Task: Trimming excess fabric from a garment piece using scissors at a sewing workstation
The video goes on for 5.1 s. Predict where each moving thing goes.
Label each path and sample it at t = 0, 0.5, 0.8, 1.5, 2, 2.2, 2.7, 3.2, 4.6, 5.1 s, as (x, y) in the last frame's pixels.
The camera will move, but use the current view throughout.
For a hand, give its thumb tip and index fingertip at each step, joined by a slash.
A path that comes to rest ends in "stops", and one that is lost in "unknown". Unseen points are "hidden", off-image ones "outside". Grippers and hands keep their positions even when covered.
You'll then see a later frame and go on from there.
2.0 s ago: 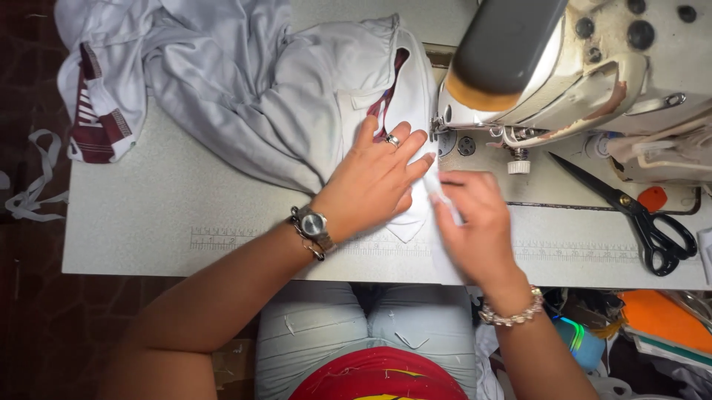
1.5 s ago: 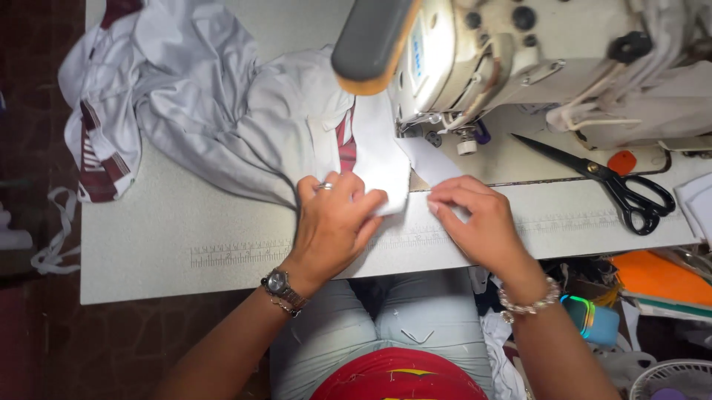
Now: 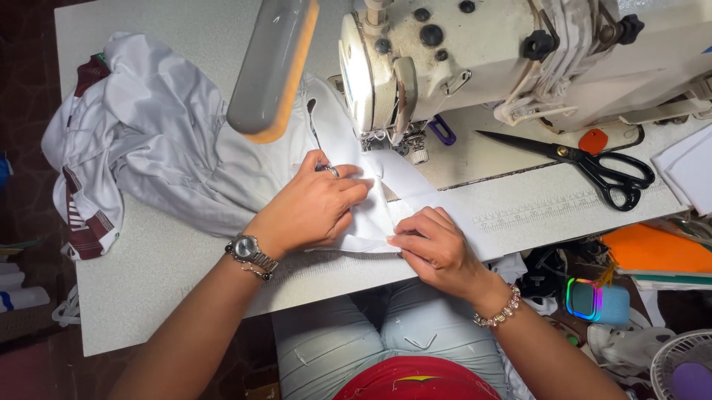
white fabric strip: (417, 191) (416, 188) (418, 187) (411, 186) (411, 208) (388, 222) (389, 231) (380, 224) (400, 180) (395, 181)
left hand: (346, 207)/(356, 202) (332, 207)/(361, 205) (354, 203)/(355, 213) (378, 231)/(378, 200) (376, 229)/(378, 200) (374, 229)/(374, 207) (373, 230)/(370, 207) (373, 231)/(376, 213) (333, 188)/(359, 190) (374, 209)/(369, 199)
right hand: (399, 242)/(393, 246) (399, 241)/(391, 242) (400, 241)/(392, 242) (415, 206)/(411, 188) (406, 223)/(407, 209) (390, 234)/(389, 226) (386, 236)/(388, 229) (382, 244)/(382, 240) (382, 227)/(380, 217) (383, 223)/(380, 218)

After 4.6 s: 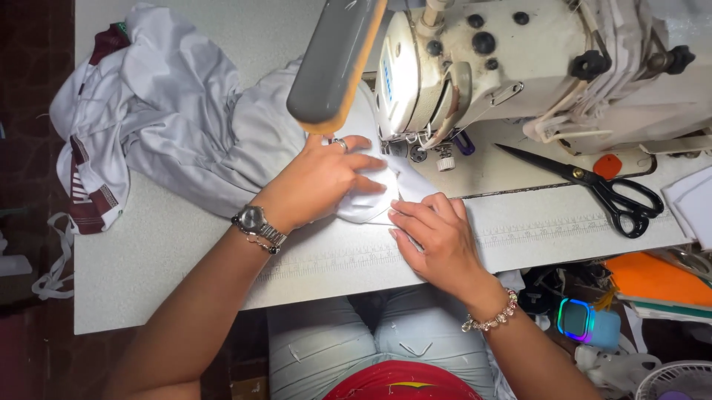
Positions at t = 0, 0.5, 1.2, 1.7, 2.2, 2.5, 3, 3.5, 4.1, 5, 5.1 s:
white jersey with maroon trim: (222, 139) (224, 137) (223, 129) (232, 132) (233, 131) (225, 129) (220, 127) (233, 121) (216, 133) stops
black tailor's scissors: (585, 178) (585, 178) (585, 178) (585, 178) (585, 178) (585, 178) (585, 178) (585, 178) (585, 178) (587, 187) (583, 198)
white fabric strip: (416, 187) (411, 187) (434, 204) (401, 225) (405, 229) (396, 215) (433, 191) (397, 217) (384, 205) (418, 253) (417, 253)
left hand: (346, 187)/(372, 192) (385, 213)/(381, 202) (385, 200)/(384, 198) (376, 200)/(384, 189) (378, 204)/(390, 199) (382, 199)/(388, 200) (377, 184)/(382, 162) (378, 185)/(388, 180) (377, 185)/(382, 183) (381, 226)/(398, 210) (376, 218)/(393, 208)
right hand: (393, 232)/(392, 222) (395, 228)/(393, 222) (430, 215)/(433, 203) (396, 230)/(393, 220) (397, 230)/(397, 228) (399, 231)/(399, 228) (433, 175)/(439, 185) (391, 221)/(391, 215) (386, 221)/(385, 219) (648, 230)/(627, 207) (614, 240)/(611, 224)

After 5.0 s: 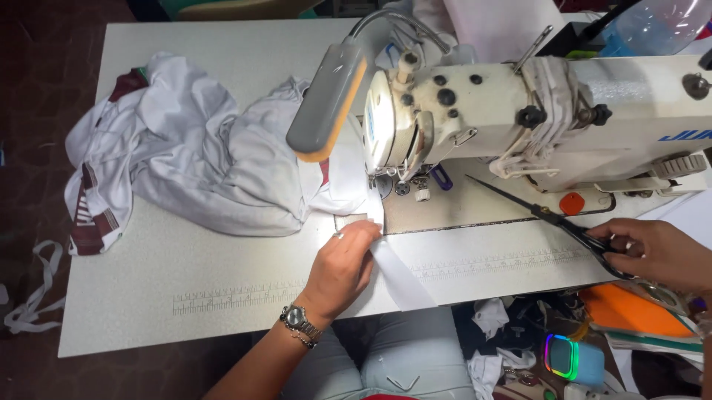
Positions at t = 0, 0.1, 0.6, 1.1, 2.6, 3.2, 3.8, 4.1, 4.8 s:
white jersey with maroon trim: (222, 161) (222, 161) (222, 161) (222, 161) (224, 147) (228, 144) (227, 149) (219, 148) (207, 153)
black tailor's scissors: (553, 219) (549, 229) (459, 211) (471, 210) (534, 209) stops
left hand: (364, 249)/(379, 234) (359, 241)/(373, 231) (354, 248)/(371, 242) (353, 251)/(373, 236) (354, 191)/(361, 188) (368, 177)/(360, 178) (368, 202)/(365, 201) (364, 202)/(363, 199) (362, 185)/(362, 182)
right hand: (609, 259)/(590, 238) (579, 268)/(576, 253) (509, 213)/(499, 225) (523, 236)/(511, 209) (376, 222)/(377, 212) (377, 219)/(376, 210) (375, 222)/(373, 210) (375, 221)/(372, 209) (432, 214)/(430, 204)

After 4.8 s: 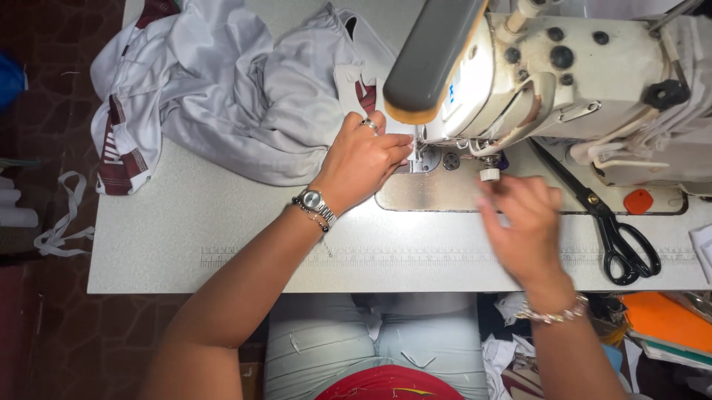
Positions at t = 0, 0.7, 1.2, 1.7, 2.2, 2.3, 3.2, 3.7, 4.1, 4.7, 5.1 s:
white jersey with maroon trim: (250, 100) (236, 89) (253, 82) (212, 108) (191, 131) (186, 131) (215, 163) (220, 225) (212, 234) (220, 234) (226, 233)
black tailor's scissors: (597, 207) (597, 207) (597, 207) (597, 207) (590, 228) (547, 259) (470, 345) (432, 339) (433, 331) (428, 330) (427, 329)
left hand: (410, 155)/(410, 152) (407, 134)/(415, 123) (373, 114)/(350, 103) (340, 121)/(345, 99) (332, 163)/(337, 135) (330, 164)/(335, 140) (364, 210)/(369, 165) (384, 251)/(370, 203) (384, 251)/(369, 204) (388, 262)/(369, 211) (391, 268)/(369, 217)

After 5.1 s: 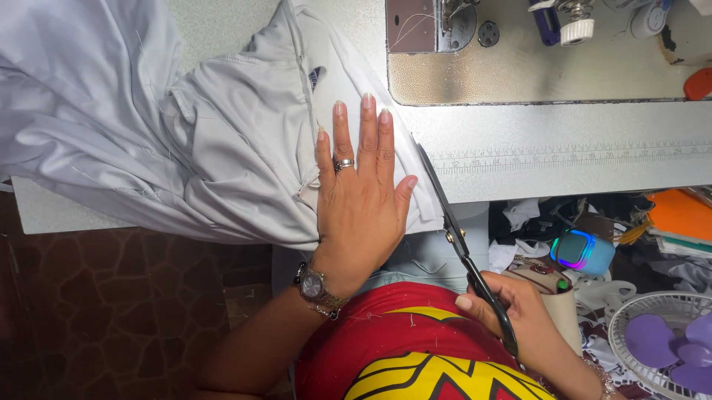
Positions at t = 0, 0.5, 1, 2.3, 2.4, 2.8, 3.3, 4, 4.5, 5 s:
white jersey with maroon trim: (195, 133) (188, 138) (198, 139) (197, 137) (195, 138) (197, 145) (195, 147) (200, 142) (123, 131) (170, 123)
black tailor's scissors: (459, 244) (470, 255) (458, 239) (451, 232) (453, 234) (451, 230) (444, 222) (440, 223) (465, 244) (472, 246)
left hand: (415, 177)/(388, 113) (400, 155)/(382, 89) (404, 169)/(385, 105) (402, 170)/(378, 107) (403, 171)/(373, 109) (409, 185)/(381, 124) (412, 203)/(390, 142) (408, 213)/(401, 159) (274, 103)/(322, 68) (369, 55)/(368, 61)
right hand: (456, 296)/(483, 315) (485, 304)/(502, 329) (451, 294)/(488, 309) (448, 287)/(495, 302) (450, 286)/(496, 303) (446, 282)/(493, 297) (442, 277)/(480, 295) (436, 274)/(466, 298) (456, 289)/(492, 315) (454, 286)/(493, 307)

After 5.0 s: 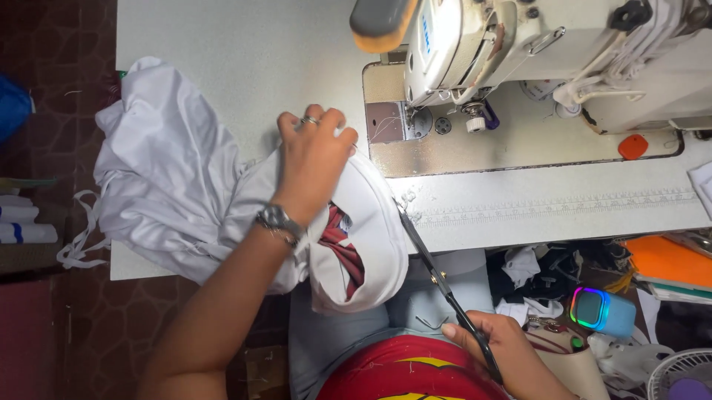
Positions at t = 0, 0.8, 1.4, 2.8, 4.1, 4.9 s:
white jersey with maroon trim: (217, 200) (221, 206) (221, 210) (208, 194) (229, 197) (248, 185)
black tailor's scissors: (442, 284) (430, 271) (432, 269) (442, 281) (450, 288) (451, 292)
left hand: (350, 148)/(349, 152) (379, 227)/(349, 172) (383, 242)/(356, 184) (300, 161)/(336, 159) (372, 223)/(381, 234) (373, 218)/(370, 234)
right hand: (441, 329)/(479, 348) (436, 320)/(472, 339) (440, 316)/(475, 336) (447, 331)/(485, 346) (456, 334)/(486, 346) (462, 341)/(486, 350)

